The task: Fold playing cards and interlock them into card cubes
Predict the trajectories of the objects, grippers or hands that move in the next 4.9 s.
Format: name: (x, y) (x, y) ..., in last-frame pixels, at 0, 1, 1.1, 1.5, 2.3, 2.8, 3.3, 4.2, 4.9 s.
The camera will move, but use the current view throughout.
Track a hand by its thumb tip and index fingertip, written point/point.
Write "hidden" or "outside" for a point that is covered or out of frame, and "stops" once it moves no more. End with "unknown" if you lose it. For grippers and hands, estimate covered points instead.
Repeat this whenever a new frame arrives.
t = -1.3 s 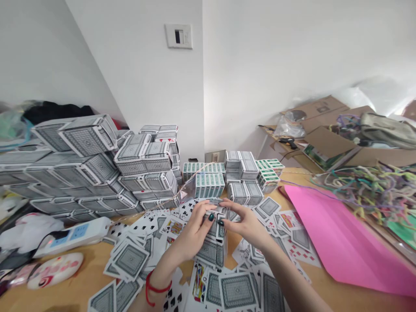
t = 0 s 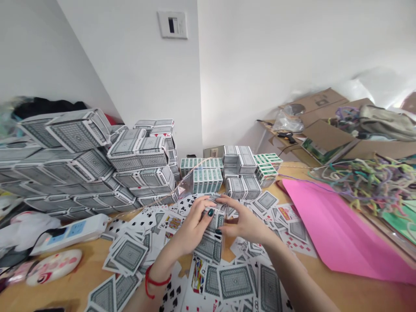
interlocked grey playing-card block: (213, 224) (212, 222) (211, 218) (207, 209) (205, 204) (204, 206) (208, 221) (213, 253) (209, 263)
left hand: (210, 214)/(216, 208) (211, 214)/(210, 204) (203, 205)/(203, 200) (189, 196)/(192, 196) (205, 208)/(188, 193) (204, 211)/(185, 200) unknown
right hand: (222, 230)/(217, 201) (218, 223)/(220, 196) (220, 215)/(225, 192) (224, 207)/(220, 200) (221, 218)/(221, 198) (223, 234)/(221, 207) (215, 254)/(225, 215) (231, 233)/(223, 230) (224, 234)/(220, 235)

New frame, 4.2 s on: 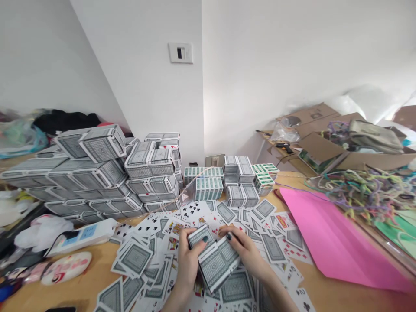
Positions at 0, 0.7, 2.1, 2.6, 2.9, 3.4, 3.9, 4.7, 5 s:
interlocked grey playing-card block: (214, 256) (210, 266) (211, 242) (218, 241) (218, 246) (215, 245) (216, 249) (221, 250) (220, 252)
left hand: (200, 240)/(195, 234) (205, 240)/(206, 236) (203, 226)/(206, 219) (200, 223)/(204, 219) (203, 229)/(209, 224) (200, 229)/(205, 220) (224, 266)/(219, 237) (222, 277)/(205, 226) (222, 253)/(226, 240)
right hand: (231, 237)/(223, 235) (224, 239)/(221, 241) (211, 233)/(213, 218) (234, 212)/(229, 209) (241, 233)/(234, 225) (229, 228)/(224, 219) (225, 238)/(214, 229) (241, 238)/(233, 213) (230, 244)/(222, 223)

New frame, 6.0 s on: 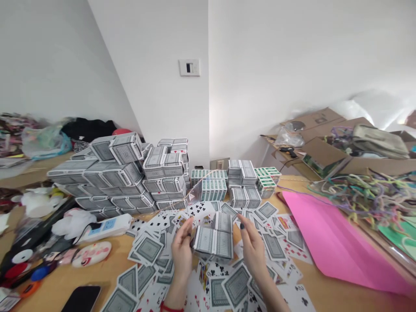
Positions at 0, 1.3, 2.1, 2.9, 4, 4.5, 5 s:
interlocked grey playing-card block: (214, 237) (212, 238) (202, 235) (205, 233) (212, 240) (214, 223) (207, 241)
left hand: (190, 234)/(191, 220) (196, 244)/(190, 227) (190, 232)/(187, 223) (191, 225)/(191, 215) (220, 252)/(217, 223) (195, 228)/(202, 221) (196, 246)/(198, 241)
right hand: (243, 230)/(238, 217) (235, 232)/(232, 216) (202, 250)/(196, 231) (217, 234)/(213, 217) (244, 235)/(239, 230) (232, 243)/(235, 221) (223, 244)/(215, 231)

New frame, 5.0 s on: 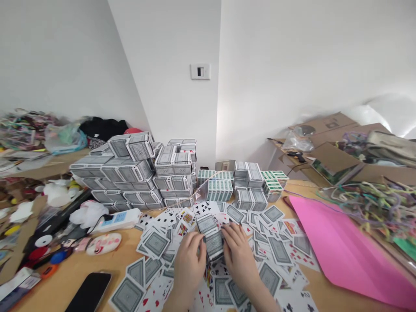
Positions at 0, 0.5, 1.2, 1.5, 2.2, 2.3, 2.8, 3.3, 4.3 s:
left hand: (201, 242)/(203, 238) (211, 236)/(216, 220) (211, 239)/(215, 224) (199, 221)/(201, 212) (201, 218)/(199, 210) (201, 217)/(200, 211) (216, 240)/(210, 220) (223, 253)/(222, 225) (198, 250)/(195, 261)
right hand: (228, 243)/(220, 229) (221, 243)/(215, 232) (228, 245)/(219, 231) (242, 229)/(237, 223) (237, 226)/(232, 220) (237, 226)/(232, 220) (232, 232)/(227, 216) (233, 229)/(231, 214) (242, 233)/(241, 220)

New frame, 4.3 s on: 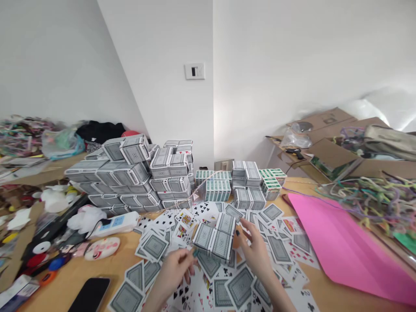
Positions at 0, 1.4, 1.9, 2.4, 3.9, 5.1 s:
interlocked grey playing-card block: (216, 237) (219, 244) (232, 187) (245, 185) (246, 190) (246, 190)
pile of loose playing cards: (216, 264) (216, 264) (216, 264) (216, 264) (214, 260) (215, 255)
left hand: (196, 253)/(194, 264) (186, 225)/(193, 224) (189, 226)/(196, 228) (195, 228)/(199, 232) unknown
right hand: (241, 234)/(239, 220) (234, 266)/(210, 238) (241, 209)/(234, 185) (246, 194)/(245, 179) (236, 300)/(228, 282) (273, 238)/(276, 220)

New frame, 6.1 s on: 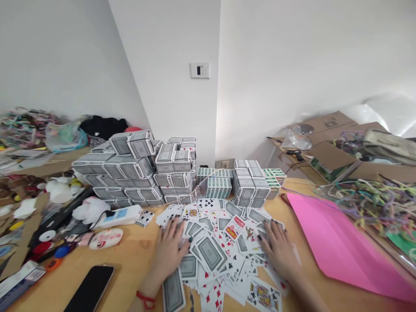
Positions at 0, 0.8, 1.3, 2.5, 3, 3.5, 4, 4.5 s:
single grey-backed playing card: (233, 209) (233, 209) (233, 209) (233, 209) (233, 209) (233, 209) (231, 203) (229, 198)
left hand: (186, 241)/(185, 222) (204, 242)/(206, 223) (199, 297)/(209, 267) (242, 223)/(247, 229) unknown
right hand: (262, 240)/(266, 224) (241, 236)/(245, 222) (227, 298)/(219, 258) unknown

